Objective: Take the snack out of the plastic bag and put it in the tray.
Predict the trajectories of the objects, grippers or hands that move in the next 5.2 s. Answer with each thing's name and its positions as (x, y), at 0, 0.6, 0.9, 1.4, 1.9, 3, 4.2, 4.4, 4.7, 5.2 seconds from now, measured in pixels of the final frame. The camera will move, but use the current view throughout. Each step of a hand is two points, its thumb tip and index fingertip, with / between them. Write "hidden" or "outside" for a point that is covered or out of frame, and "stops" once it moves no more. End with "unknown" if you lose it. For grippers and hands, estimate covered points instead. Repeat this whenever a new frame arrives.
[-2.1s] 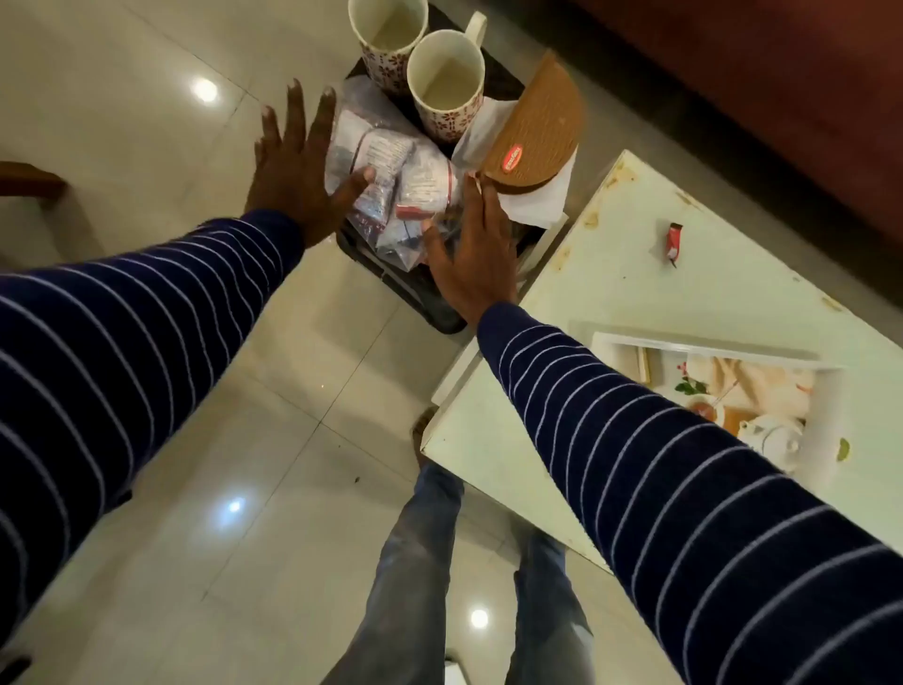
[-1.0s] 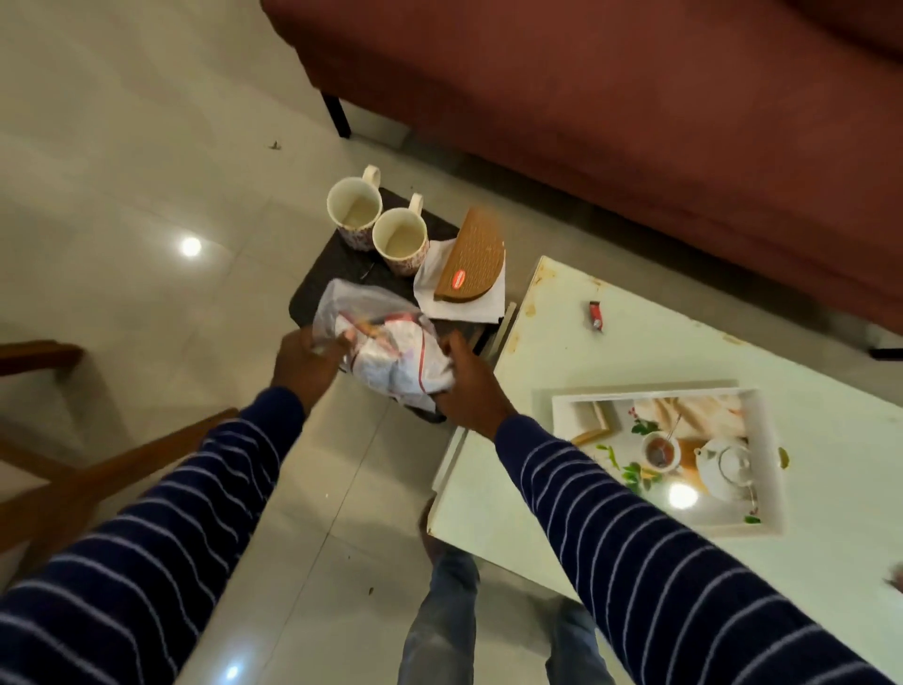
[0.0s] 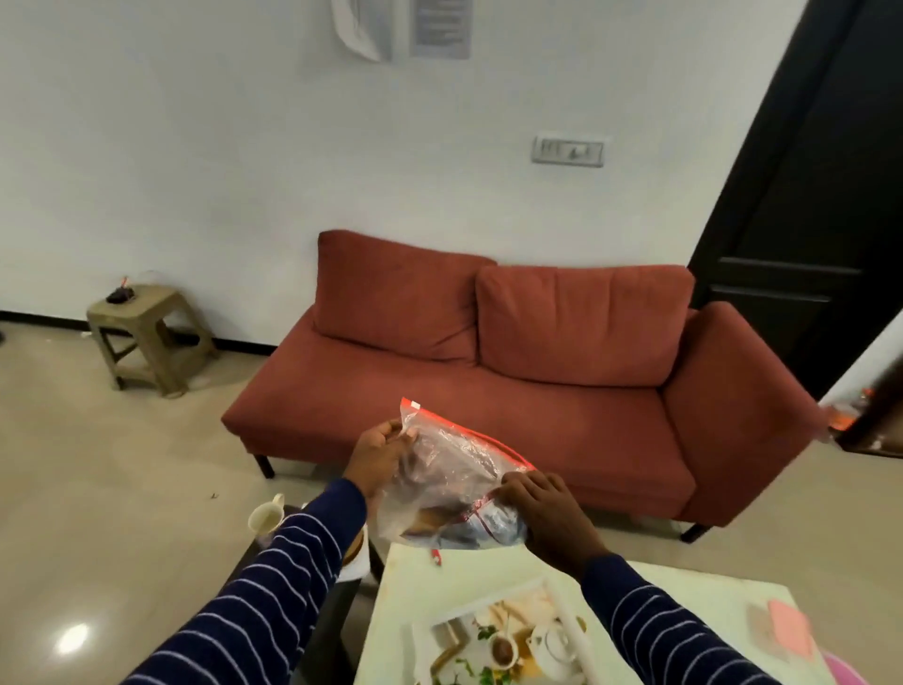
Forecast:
clear zip bag with red seal: (449, 483) (590, 445) (647, 449) (627, 460) (660, 426) (767, 413) (827, 475) (835, 469) (832, 472) (845, 479)
left hand: (417, 431)/(423, 432) (574, 362)/(579, 376) (616, 356)/(635, 354) (618, 313)/(612, 308) (629, 295)/(643, 292) (718, 279)/(725, 285) (728, 381)/(786, 346) (736, 395)/(795, 349) (739, 397)/(747, 392) (768, 411)/(768, 422)
right hand: (525, 526)/(503, 505) (652, 427)/(647, 387) (632, 341)/(608, 324) (619, 300)/(611, 303) (649, 304)/(642, 305) (836, 350)/(807, 364) (803, 358)/(791, 359) (815, 356)/(801, 357) (829, 358)/(815, 355) (833, 360)/(813, 351)

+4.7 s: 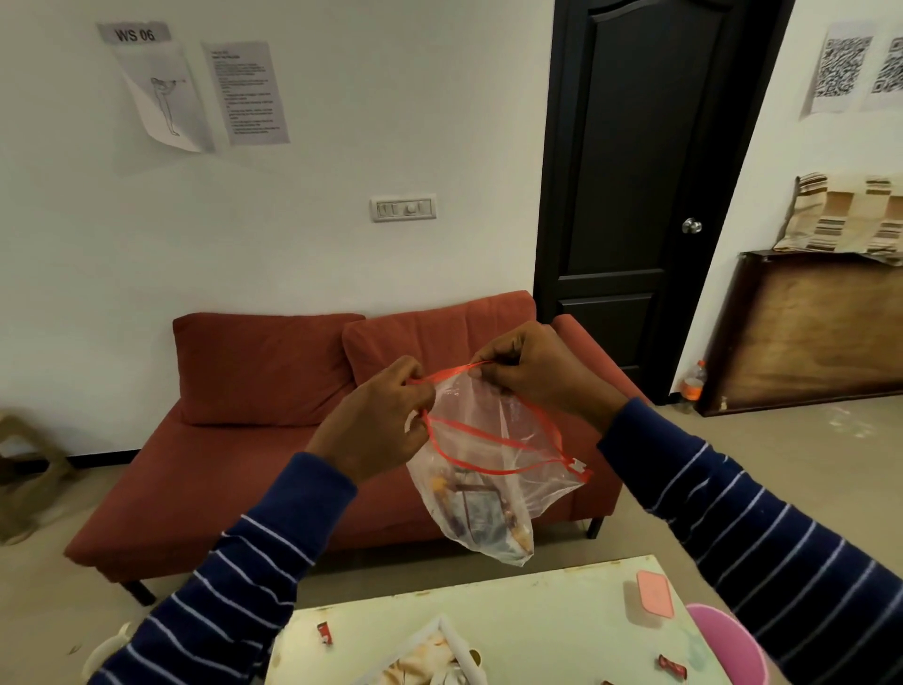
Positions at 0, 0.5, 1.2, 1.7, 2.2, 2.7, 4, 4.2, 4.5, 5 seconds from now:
clear zip bag with red seal: (488, 463) (495, 467) (476, 533) (454, 544) (445, 558) (433, 575) outside outside outside outside
red and yellow aloo bhujia packet: hidden hidden hidden hidden (471, 466) (483, 456) (442, 661) (442, 649) (418, 645) (418, 645)
left hand: (424, 417)/(431, 412) (430, 426)/(434, 434) (444, 437)/(442, 449) (439, 456)/(436, 469) (410, 478)/(415, 489) (394, 516)/(399, 519) outside outside outside outside
right hand: (477, 371)/(472, 369) (491, 370)/(479, 366) (467, 488)/(449, 466) (457, 461)/(449, 462) (450, 431)/(495, 440) (476, 403)/(479, 392) (453, 637)/(445, 632) (451, 626)/(447, 622) (410, 629)/(409, 634) outside

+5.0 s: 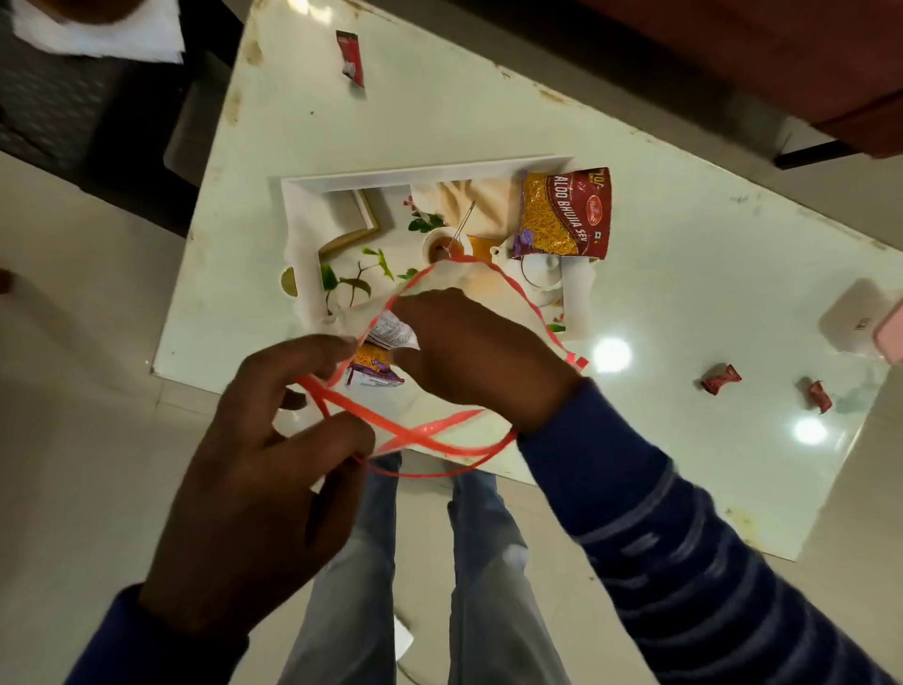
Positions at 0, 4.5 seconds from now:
clear zip bag with red seal: (430, 370) (372, 449)
black salted peanuts packet: (392, 331) (566, 318)
red and yellow aloo bhujia packet: (371, 364) (418, 459)
left hand: (378, 425)/(365, 417) (294, 430)/(296, 442)
right hand: (390, 348)/(385, 307) (418, 482)/(494, 368)

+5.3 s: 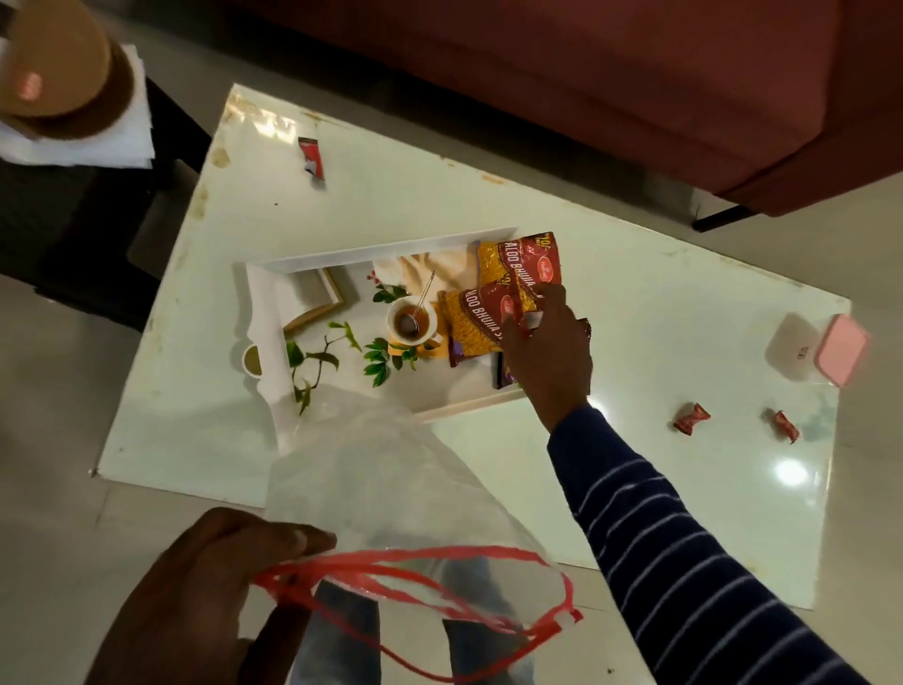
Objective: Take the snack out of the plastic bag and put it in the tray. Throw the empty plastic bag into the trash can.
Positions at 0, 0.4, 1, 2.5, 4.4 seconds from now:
clear zip bag with red seal: (391, 504) (399, 499) (312, 243) outside (781, 412)
right hand: (511, 308)/(536, 292) (561, 572)/(547, 380) unknown

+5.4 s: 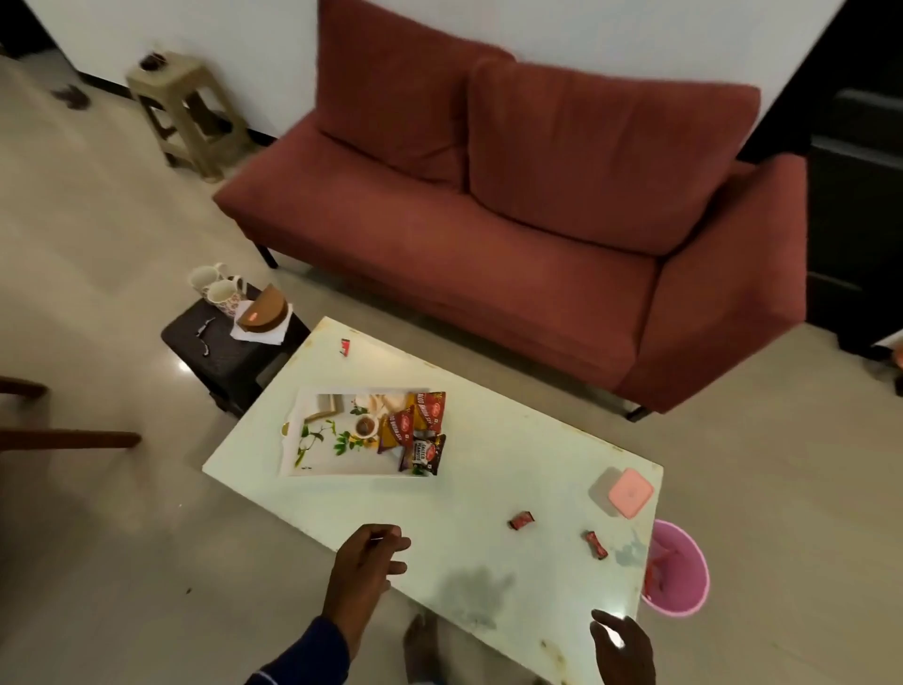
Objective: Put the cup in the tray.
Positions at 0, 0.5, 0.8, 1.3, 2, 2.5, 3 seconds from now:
left hand: (390, 533)/(396, 539) (338, 503)/(344, 500) (256, 489)/(263, 483) (106, 408)/(118, 406) (58, 329)/(66, 328) (111, 283)/(110, 281) (197, 307)/(192, 287)
right hand: (587, 620)/(579, 604) (532, 565)/(530, 552) (462, 520)/(458, 509) (302, 413)/(308, 407) (192, 300)/(200, 297) (184, 246)/(184, 248) (217, 270)/(212, 266)

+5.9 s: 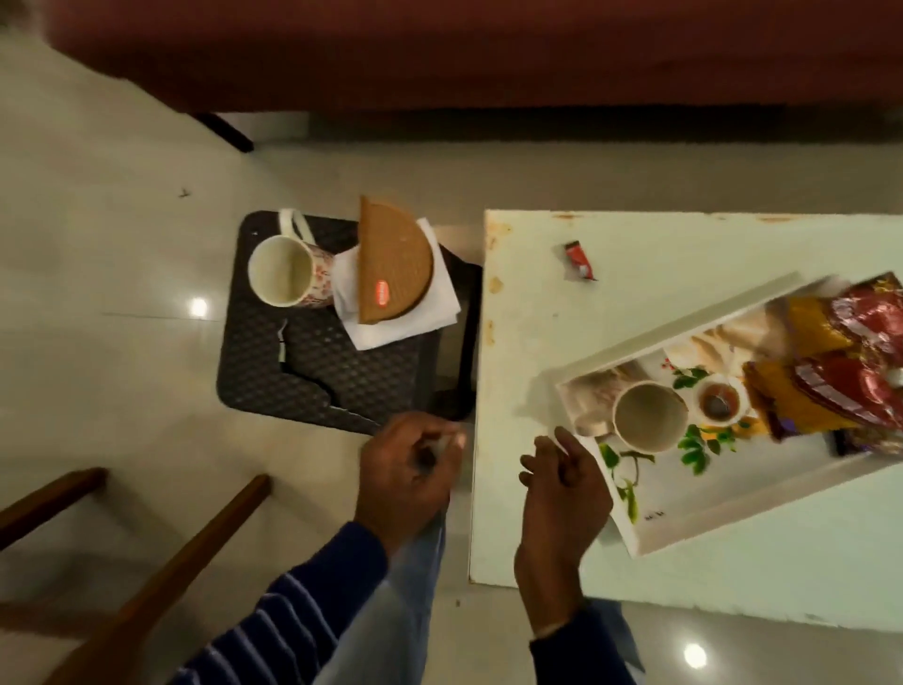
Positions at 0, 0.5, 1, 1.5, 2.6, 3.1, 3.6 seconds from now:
white mug with red pattern: (289, 271) (289, 271) (283, 271) (240, 297) (684, 510) (681, 504) (698, 510)
left hand: (459, 439)/(450, 433) (188, 257)/(175, 226) (277, 237)/(306, 208) (203, 242)/(221, 233) (638, 526)/(636, 530) (637, 533)/(625, 503) (389, 265)/(370, 238)
right hand: (548, 441)/(559, 428) (286, 279)/(330, 243) (238, 288)/(313, 248) (225, 339)/(266, 258) (703, 551)/(674, 470) (715, 538)/(677, 468) (551, 415)/(564, 383)

